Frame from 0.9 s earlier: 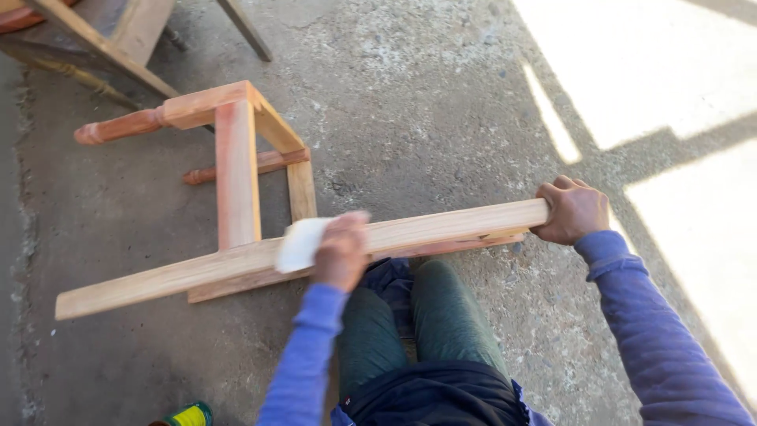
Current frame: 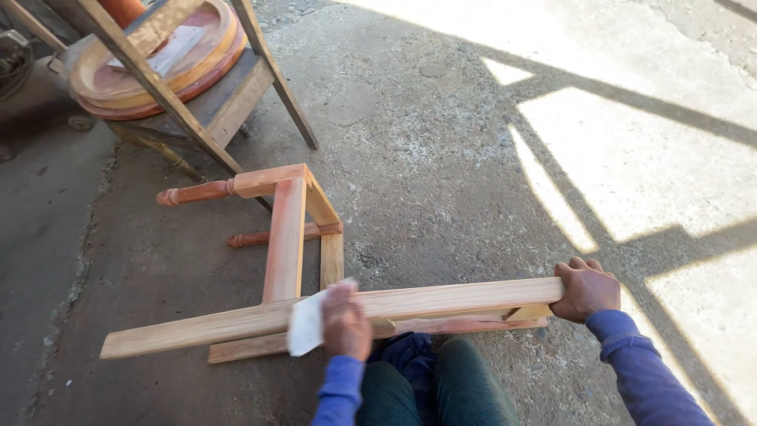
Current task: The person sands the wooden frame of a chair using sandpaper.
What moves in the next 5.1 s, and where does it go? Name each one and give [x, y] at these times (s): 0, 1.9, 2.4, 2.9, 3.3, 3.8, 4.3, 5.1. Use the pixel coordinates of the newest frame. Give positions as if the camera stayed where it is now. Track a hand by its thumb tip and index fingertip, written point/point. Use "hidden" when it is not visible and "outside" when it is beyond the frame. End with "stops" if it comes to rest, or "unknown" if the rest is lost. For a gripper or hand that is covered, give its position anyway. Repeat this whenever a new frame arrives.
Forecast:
white piece of sandpaper: [310, 322] [145, 356] [105, 348] [214, 326] [223, 331] [235, 292] [247, 259] [249, 290]
left hand: [367, 301]/[363, 282] [174, 327]/[167, 320] [130, 335]/[123, 329] [259, 294]/[251, 288] [262, 288]/[250, 284] [272, 259]/[265, 253] [279, 231]/[270, 222] [303, 280]/[292, 264]

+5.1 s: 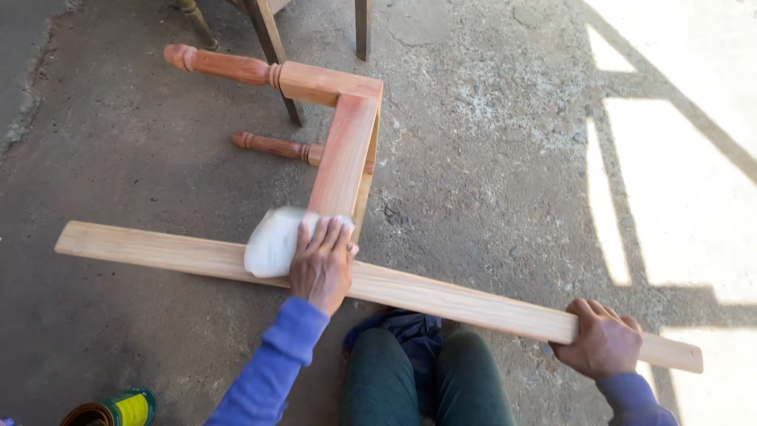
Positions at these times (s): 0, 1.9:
right hand: [549, 336]/[569, 319] [565, 352]/[608, 328]

